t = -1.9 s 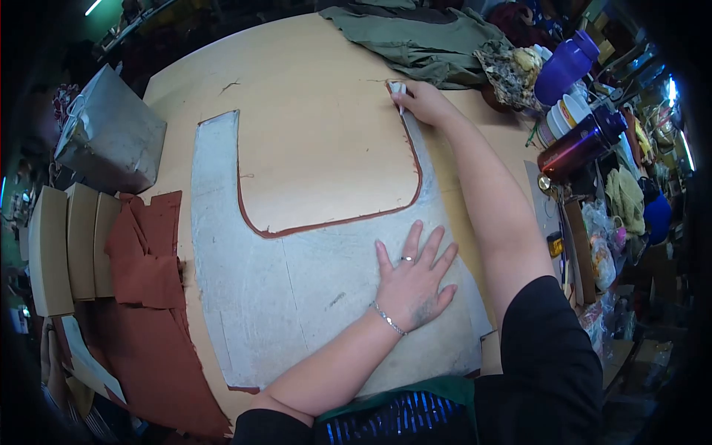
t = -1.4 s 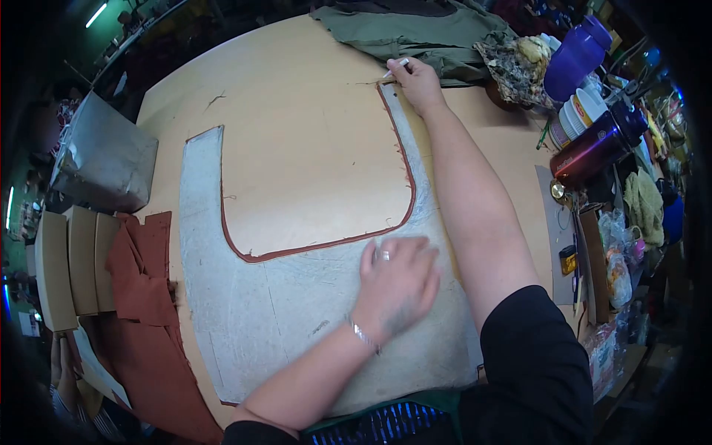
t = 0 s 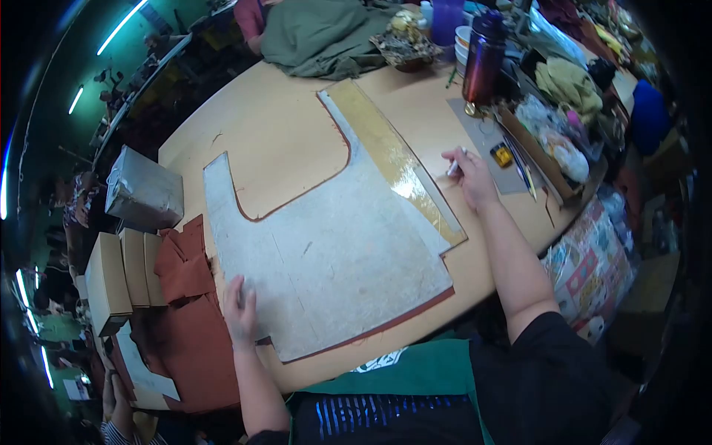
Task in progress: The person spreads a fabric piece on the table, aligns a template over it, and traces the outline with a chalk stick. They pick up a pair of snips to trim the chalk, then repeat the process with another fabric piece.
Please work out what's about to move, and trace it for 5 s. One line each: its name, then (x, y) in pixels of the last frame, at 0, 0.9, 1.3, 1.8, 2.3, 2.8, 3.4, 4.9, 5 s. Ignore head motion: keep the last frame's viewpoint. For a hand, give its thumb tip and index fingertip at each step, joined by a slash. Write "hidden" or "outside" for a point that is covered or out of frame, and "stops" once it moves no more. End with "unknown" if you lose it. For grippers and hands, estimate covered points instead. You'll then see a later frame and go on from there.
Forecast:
grey U-shaped template with yellow taped edge: (332, 239) (328, 246) (335, 234) (335, 234) (335, 234) (319, 245) (358, 238) (343, 259) (343, 259)
white chalk stick: (455, 165) (449, 194) (426, 140) (407, 127) (503, 262) hidden hidden hidden hidden
rust-red U-shaped fabric piece: (332, 241) (328, 244) (332, 234) (332, 234) (332, 234) (332, 234) (325, 246) outside outside
left hand: (249, 288)/(239, 274) (244, 302)/(230, 300) (379, 257)/(369, 224) (428, 230)/(414, 192) (408, 224)/(395, 194) (240, 305)/(232, 305) (248, 306)/(237, 304) outside outside
right hand: (454, 150)/(444, 157) (440, 196)/(446, 195) (420, 138)/(420, 139) (401, 130)/(404, 130) (498, 254)/(500, 260) (432, 192)/(445, 193) (468, 197)/(480, 191) (480, 183)/(494, 172) (479, 184)/(493, 173)

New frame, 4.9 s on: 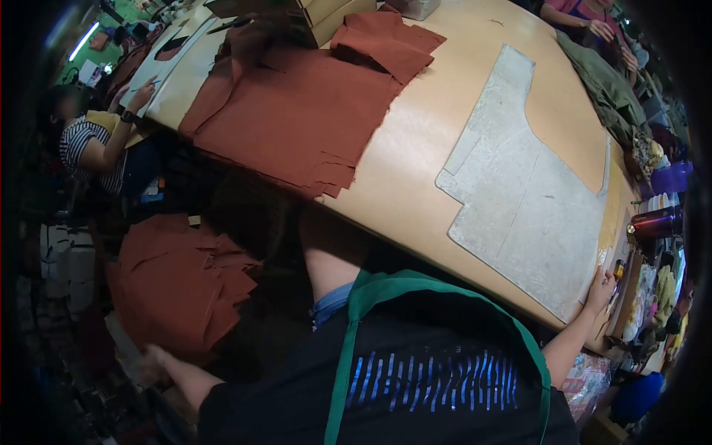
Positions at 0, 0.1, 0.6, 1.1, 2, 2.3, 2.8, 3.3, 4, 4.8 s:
white chalk stick: hidden hidden hidden hidden (607, 264) (524, 206) hidden hidden hidden hidden
rust-red U-shaped fabric piece: (295, 111) (295, 111) (295, 111) (295, 106) (355, 107) (415, 154) (414, 160) (541, 231) (546, 241) (584, 177)
left hand: (142, 340)/(134, 354) (130, 288)/(117, 292) (320, 158)/(314, 147) (312, 153)/(312, 149) (474, 130)/(472, 128) (532, 246)/(534, 241) (308, 94)/(297, 83) (372, 123)/(363, 97) (471, 259)/(481, 255) (494, 30)/(501, 31)
right hand: (601, 267)/(607, 273) (601, 267)/(607, 272) (601, 270)/(606, 273) (601, 270)/(606, 274) (597, 256)/(613, 253) (513, 235)/(527, 198) (519, 192)/(517, 177) (616, 299)/(622, 288) (601, 314)/(606, 306) (684, 177)/(682, 169)

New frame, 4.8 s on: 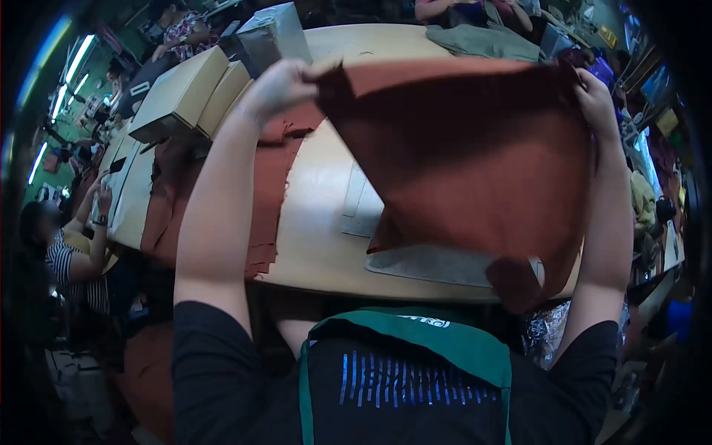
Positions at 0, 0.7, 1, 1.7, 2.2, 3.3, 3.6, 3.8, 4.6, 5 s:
grey U-shaped template with yellow taped edge: (445, 258) (445, 258) (445, 258) (445, 258) (445, 258) (445, 258) (445, 258) (445, 258) (442, 192) (480, 178)
rust-red U-shaped fabric piece: (467, 156) (435, 159) (427, 216) (420, 210) (411, 198) (408, 196) (408, 196) (408, 196) (406, 215) (419, 216)
left hand: (311, 88)/(317, 85) (311, 187)/(317, 180) (312, 203)/(317, 194) (357, 109)/(345, 114) (344, 88)/(328, 83) (316, 196)/(302, 178) (317, 197)/(304, 179) (319, 198)/(305, 179) (356, 260)/(351, 218) (356, 270)/(357, 228)
right hand: (578, 78)/(574, 72) (542, 232)/(537, 221) (527, 270)/(532, 251) (475, 217)/(484, 204) (460, 204)/(469, 191) (533, 226)/(546, 220) (530, 216)/(542, 216) (531, 216)/(541, 216) (544, 221)/(549, 225) (581, 226)/(585, 213)

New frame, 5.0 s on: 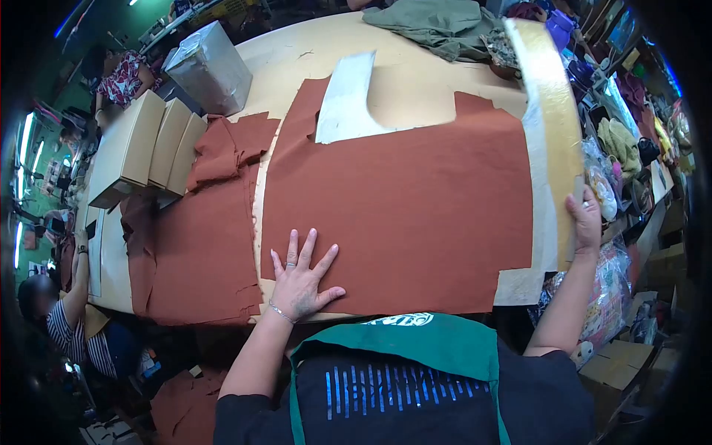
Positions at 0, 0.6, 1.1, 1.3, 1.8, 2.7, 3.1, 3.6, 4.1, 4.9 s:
grey U-shaped template with yellow taped edge: (456, 189) (541, 82) (570, 91) (566, 97) (566, 98) (539, 90) (543, 87) (558, 142) (556, 170) (594, 180)
rust-red U-shaped fabric piece: (395, 217) (395, 217) (406, 223) (404, 216) (420, 219) (408, 208) (399, 195) (372, 211) (363, 218) (386, 225)
left hand: (344, 293)/(335, 250) (415, 292)/(419, 247) (502, 219)/(500, 182) (504, 196)/(496, 162) (503, 161)/(483, 129) (322, 130)/(298, 118) (330, 125)/(308, 109) (401, 258)/(381, 213) (397, 260)/(379, 212) (415, 232)/(394, 195)
right hand: (569, 195)/(571, 180) (568, 122)/(573, 123) (583, 134)/(588, 135) (582, 136)/(585, 136) (578, 134)/(580, 130) (575, 139)/(578, 136) (621, 188)/(629, 172) (647, 247)/(652, 234) (643, 273)/(637, 257) (654, 291)/(655, 277)

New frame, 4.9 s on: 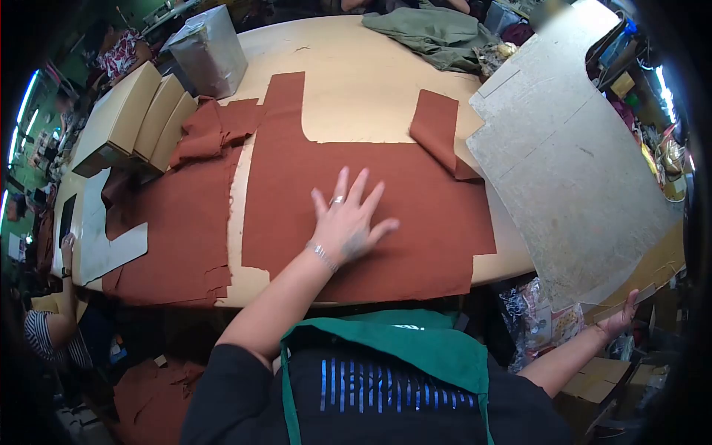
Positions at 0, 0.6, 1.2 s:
grey U-shaped template with yellow taped edge: (573, 178) (566, 195) (578, 174)
rust-red U-shaped fabric piece: (362, 211) (388, 210) hidden
left hand: (391, 220)/(373, 183) (436, 91)/(418, 77) unknown
right hand: (636, 295)/(635, 282) (633, 317)/(637, 306) (641, 315)/(645, 305)

